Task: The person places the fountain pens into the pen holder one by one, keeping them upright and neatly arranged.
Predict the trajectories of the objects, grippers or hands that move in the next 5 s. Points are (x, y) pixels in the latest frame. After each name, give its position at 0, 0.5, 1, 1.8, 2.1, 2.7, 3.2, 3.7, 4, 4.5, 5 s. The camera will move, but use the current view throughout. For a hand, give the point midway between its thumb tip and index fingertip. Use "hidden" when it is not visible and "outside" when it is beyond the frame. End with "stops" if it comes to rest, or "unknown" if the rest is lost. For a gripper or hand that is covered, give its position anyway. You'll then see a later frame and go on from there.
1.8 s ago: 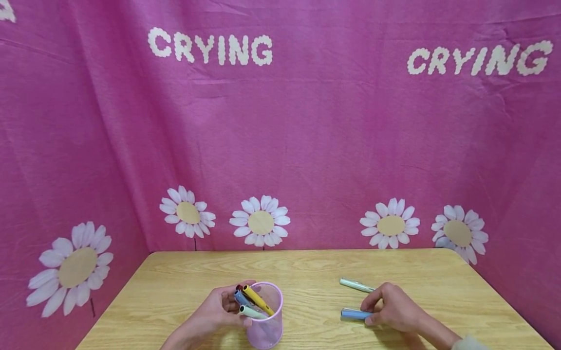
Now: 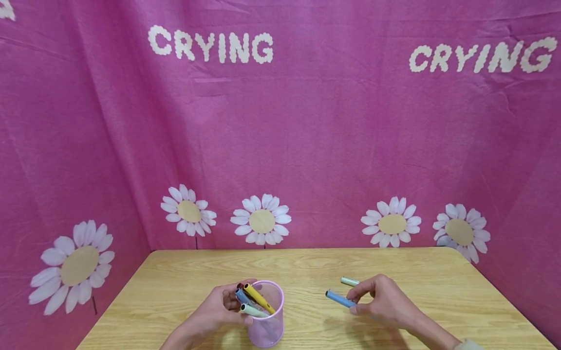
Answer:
blue fountain pen: (354, 306) (347, 304) (340, 301) (326, 298) (321, 296) (310, 291) (301, 285) (289, 278) (282, 274) (274, 273) (271, 276)
right hand: (348, 301) (341, 298) (334, 294) (321, 289) (316, 287) (307, 283) (299, 278) (290, 269) (282, 267) (275, 264) (273, 266)

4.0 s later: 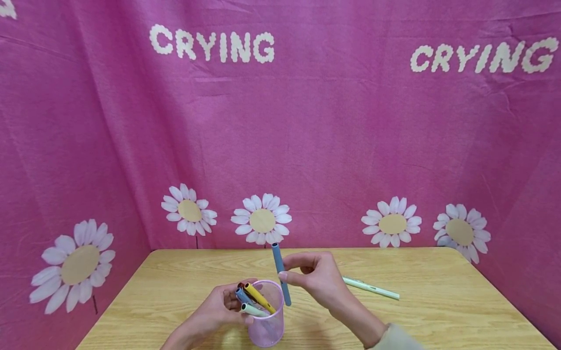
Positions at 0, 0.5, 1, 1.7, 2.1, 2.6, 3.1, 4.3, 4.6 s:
blue fountain pen: (282, 274) (275, 273) (272, 275) (273, 285) (272, 290) (270, 290) (259, 303) stops
right hand: (283, 266) (276, 264) (273, 265) (274, 273) (273, 278) (271, 279) (272, 282) (324, 287) (335, 291)

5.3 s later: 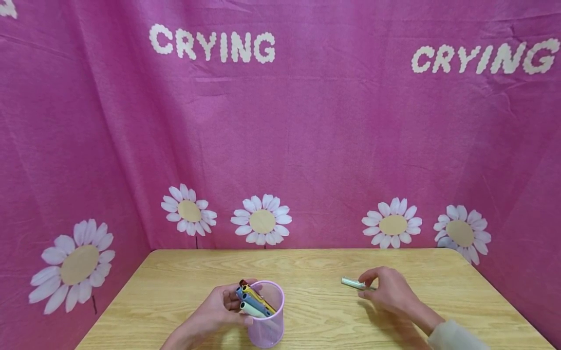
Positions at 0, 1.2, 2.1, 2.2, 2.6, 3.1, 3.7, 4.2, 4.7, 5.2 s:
light green fountain pen: (369, 288) (370, 290) (374, 295) (374, 295) (376, 299) (375, 300) (372, 301) (369, 302) (367, 302) (362, 303)
right hand: (358, 283) (362, 285) (366, 290) (366, 290) (369, 295) (367, 297) (366, 298) (362, 299) (357, 299) (353, 298)

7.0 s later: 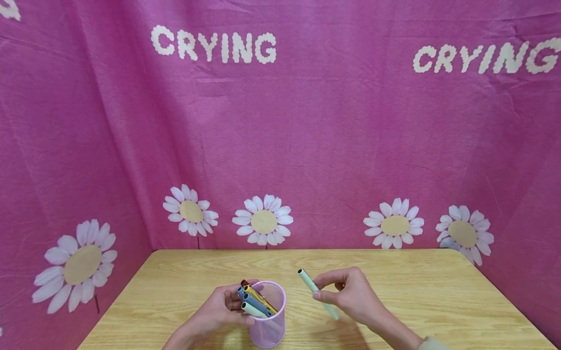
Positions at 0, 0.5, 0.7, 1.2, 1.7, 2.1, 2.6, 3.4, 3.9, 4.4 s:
light green fountain pen: (318, 295) (304, 287) (298, 284) (288, 273) (281, 271) (275, 274) (275, 282) (276, 287) (275, 292) (266, 296)
right hand: (314, 285) (302, 278) (297, 275) (289, 265) (282, 259) (277, 263) (275, 270) (276, 275) (275, 279) (281, 280)

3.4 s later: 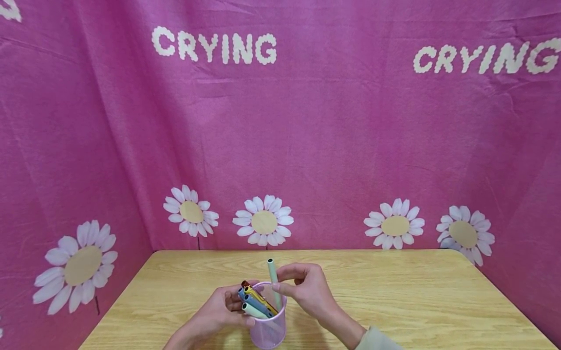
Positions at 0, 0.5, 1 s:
light green fountain pen: (276, 288) (276, 292) (267, 297)

